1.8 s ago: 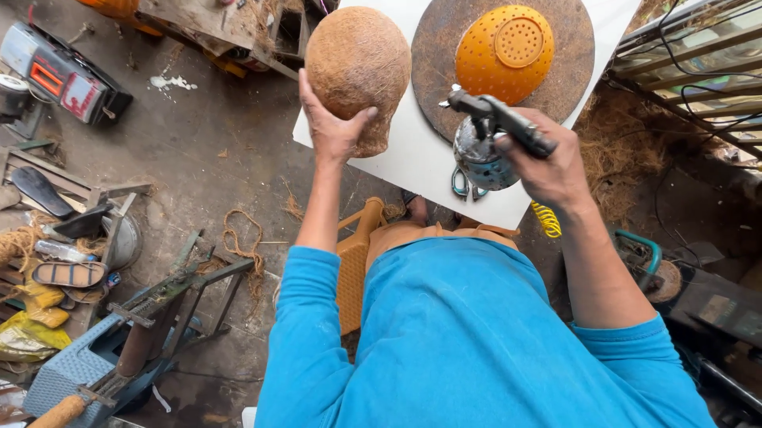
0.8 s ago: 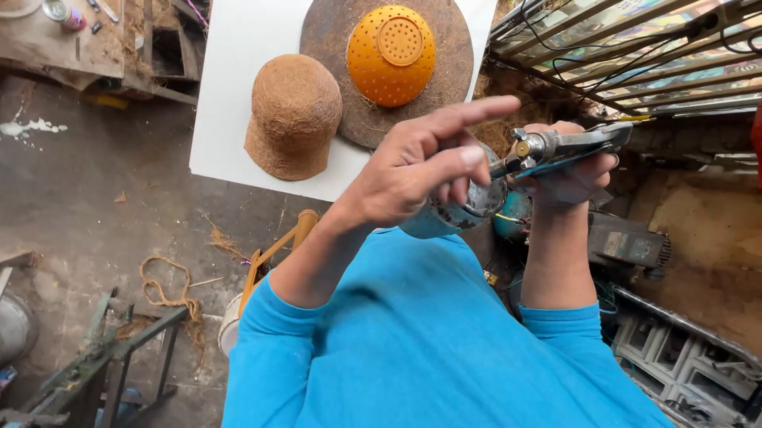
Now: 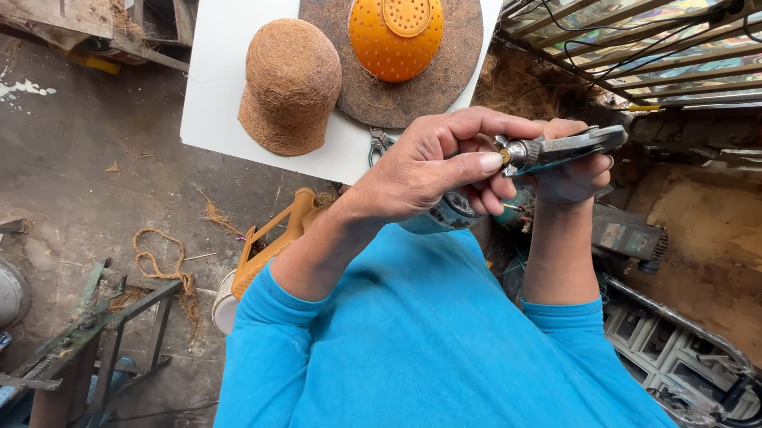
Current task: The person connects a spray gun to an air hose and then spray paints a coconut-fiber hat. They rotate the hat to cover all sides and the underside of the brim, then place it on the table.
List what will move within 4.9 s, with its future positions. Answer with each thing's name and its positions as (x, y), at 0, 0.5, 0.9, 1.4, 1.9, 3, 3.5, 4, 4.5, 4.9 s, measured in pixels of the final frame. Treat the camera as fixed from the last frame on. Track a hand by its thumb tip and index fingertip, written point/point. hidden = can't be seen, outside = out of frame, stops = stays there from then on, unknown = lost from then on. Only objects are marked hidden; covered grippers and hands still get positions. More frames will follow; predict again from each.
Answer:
brown coconut-fiber hat: (290, 83) (290, 83) (290, 83) (290, 76) (271, 65) (231, 71) (244, 68) (254, 85) (262, 88) (270, 90)
metal spray gun with canister: (519, 166) (508, 165) (482, 162) (442, 130) (378, 141) (365, 114) (347, 136) (356, 134) (364, 127) (371, 129)
left hand: (500, 157)/(536, 129) (483, 161)/(523, 137) (463, 145)/(494, 124) (320, 130)/(245, 89) (306, 107)/(223, 77) (265, 109)/(179, 76) (275, 108)/(186, 70) (264, 116)/(200, 88) (267, 121)/(228, 95) (265, 134)/(230, 92)
right hand: (602, 163)/(518, 143) (588, 161)/(509, 149) (574, 161)/(499, 164) (474, 140)/(458, 124) (379, 156)/(381, 147) (361, 117)/(381, 120) (337, 146)/(359, 151) (342, 141)/(357, 148) (355, 131)/(368, 134) (362, 128)/(385, 136)

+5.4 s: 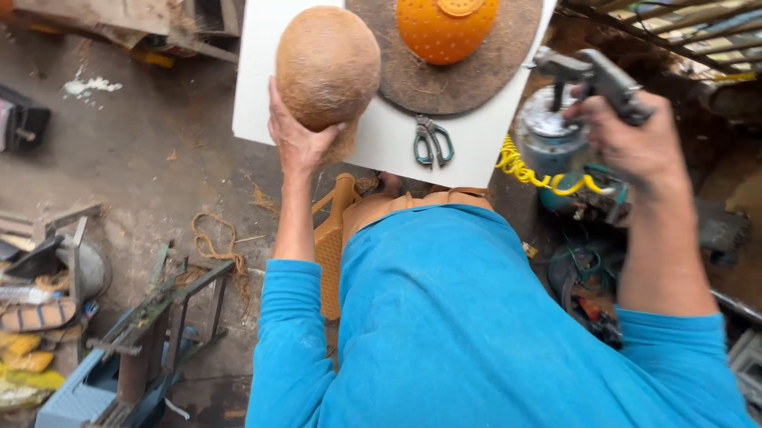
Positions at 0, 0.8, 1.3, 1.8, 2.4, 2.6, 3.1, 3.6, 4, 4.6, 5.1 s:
brown coconut-fiber hat: (327, 71) (245, 27) (195, 67) (230, 89) (249, 88) (253, 87) (256, 93) (256, 89) (306, 100) (358, 82) (375, 66)
metal spray gun with canister: (568, 109) (393, 103) (375, 92) (404, 109) (436, 94) (441, 92) (452, 72) (450, 99) (472, 94) (477, 122) (463, 114)
left hand: (344, 121)/(267, 76) (257, 74)/(211, 35) (179, 113)/(179, 77) (215, 131)/(225, 112) (234, 134)/(241, 119) (237, 138)/(240, 120) (277, 135)/(231, 138) (283, 133)/(220, 135) (343, 131)/(261, 130) (353, 118)/(319, 118) (348, 106)/(343, 103)
right hand: (584, 99)/(576, 97) (402, 122)/(400, 100) (376, 105)/(407, 108) (399, 123)/(428, 119) (435, 99)/(464, 98) (438, 96)/(463, 96) (452, 66)/(481, 77) (452, 109)/(478, 107) (466, 84)/(477, 98) (468, 113)/(474, 120) (458, 101)/(459, 112)

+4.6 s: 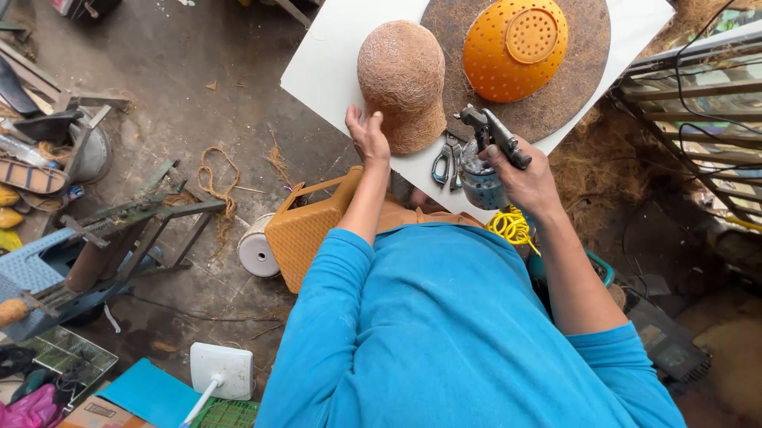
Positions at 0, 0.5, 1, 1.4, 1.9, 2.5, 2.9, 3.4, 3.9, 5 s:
brown coconut-fiber hat: (401, 83) (422, 76) (436, 36) (423, 18) (422, 37) (390, 50) (382, 44) (371, 26) (375, 37) (353, 70)
metal spray gun with canister: (488, 157) (478, 143) (489, 138) (484, 116) (482, 116) (469, 118) (477, 118) (481, 112) (473, 126) (449, 139)
left hand: (383, 113)/(353, 100) (384, 101)/(381, 98) (436, 84)/(426, 60) (418, 78)/(417, 45) (369, 72)/(398, 40) (354, 76)/(367, 62) (344, 73)/(353, 64) (340, 64)/(346, 67) (329, 72)/(338, 70) (328, 69)/(330, 54)
right hand: (483, 145)/(486, 154) (477, 130)/(475, 140) (489, 131)/(489, 132) (473, 119)/(480, 122) (470, 117)/(484, 128) (452, 126)/(475, 140) (466, 117)/(479, 126) (479, 111)/(488, 121) (466, 120)/(475, 126) (431, 150)/(436, 138)

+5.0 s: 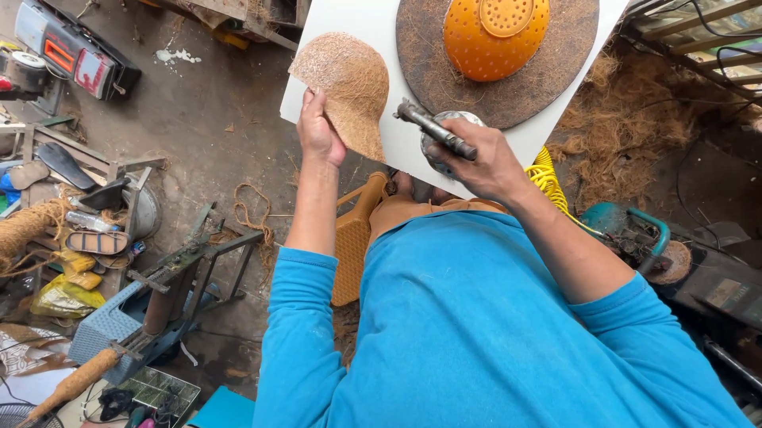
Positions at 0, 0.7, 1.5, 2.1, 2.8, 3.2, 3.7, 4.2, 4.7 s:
brown coconut-fiber hat: (345, 89) (354, 85) (352, 95) (349, 99) (352, 99) (360, 103) (394, 108) (399, 108) (387, 102)
metal spray gun with canister: (443, 136) (452, 120) (456, 121) (456, 133) (458, 145) (472, 125) (467, 137) (446, 135) (447, 135)
left hand: (321, 94)/(320, 80) (337, 93)/(332, 85) (319, 96)/(312, 92) (308, 98)/(319, 85) (310, 97)/(326, 83) (318, 99)/(336, 86) (360, 91)/(380, 79) (367, 111)/(396, 94) (387, 128)/(384, 123)
right hand: (427, 151)/(430, 137) (435, 126)/(447, 134) (444, 130)/(458, 136) (442, 147)/(454, 149) (448, 160)/(457, 161) (462, 131)/(472, 132) (448, 146)/(455, 131) (427, 139)/(435, 128) (432, 140)/(437, 126)

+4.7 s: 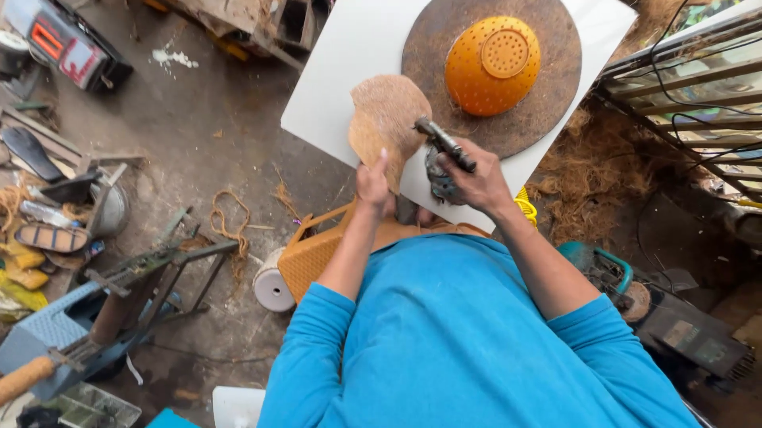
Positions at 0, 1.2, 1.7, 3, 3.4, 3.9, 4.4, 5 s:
brown coconut-fiber hat: (388, 122) (382, 113) (375, 109) (377, 101) (378, 108) (372, 102) (376, 101) (424, 98)
metal spray gun with canister: (445, 157) (464, 158) (467, 157) (464, 162) (479, 151) (476, 162) (482, 162) (499, 161)
left hand: (386, 146)/(383, 142) (347, 125)/(359, 120) (334, 124)/(348, 115) (325, 122)/(342, 111) (327, 129)/(341, 115) (320, 127)/(336, 113) (322, 131)/(337, 115) (403, 156)/(416, 136)
right hand: (432, 161)/(436, 148) (451, 163)/(465, 167) (448, 163)/(463, 166) (451, 170)/(464, 168) (463, 155)/(476, 155) (467, 161)/(478, 166) (478, 160)/(486, 166) (497, 151)/(495, 158)

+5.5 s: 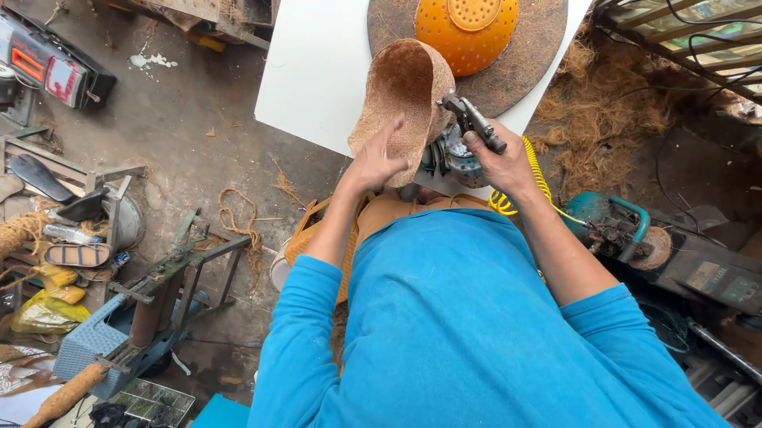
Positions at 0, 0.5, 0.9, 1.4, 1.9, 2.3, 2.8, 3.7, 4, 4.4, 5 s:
brown coconut-fiber hat: (401, 105) (401, 109) (385, 50) (396, 60) (394, 67) (391, 87) (399, 87) (391, 108) (368, 81) (371, 103) (376, 103)
metal spray gun with canister: (467, 136) (452, 164) (479, 133) (478, 131) (476, 135) (472, 129) (477, 137) (478, 131) (492, 132) (466, 145) (468, 145)
left hand: (416, 167)/(406, 112) (406, 95)/(394, 93) (388, 86)/(380, 61) (406, 88)/(404, 71) (398, 96)/(401, 83) (385, 114)/(394, 102) (366, 93)/(368, 84) (346, 119)/(349, 109) (295, 115)/(299, 103) (333, 147)/(336, 142) (307, 117)/(300, 112)
right hand: (464, 133)/(468, 130) (451, 179)/(447, 161) (468, 157)/(467, 139) (465, 141)/(478, 146) (465, 142)/(478, 147) (457, 130)/(474, 134) (469, 142)/(481, 147) (467, 131)/(475, 134) (486, 129)/(488, 130) (454, 143)/(459, 135) (455, 144)/(461, 138)

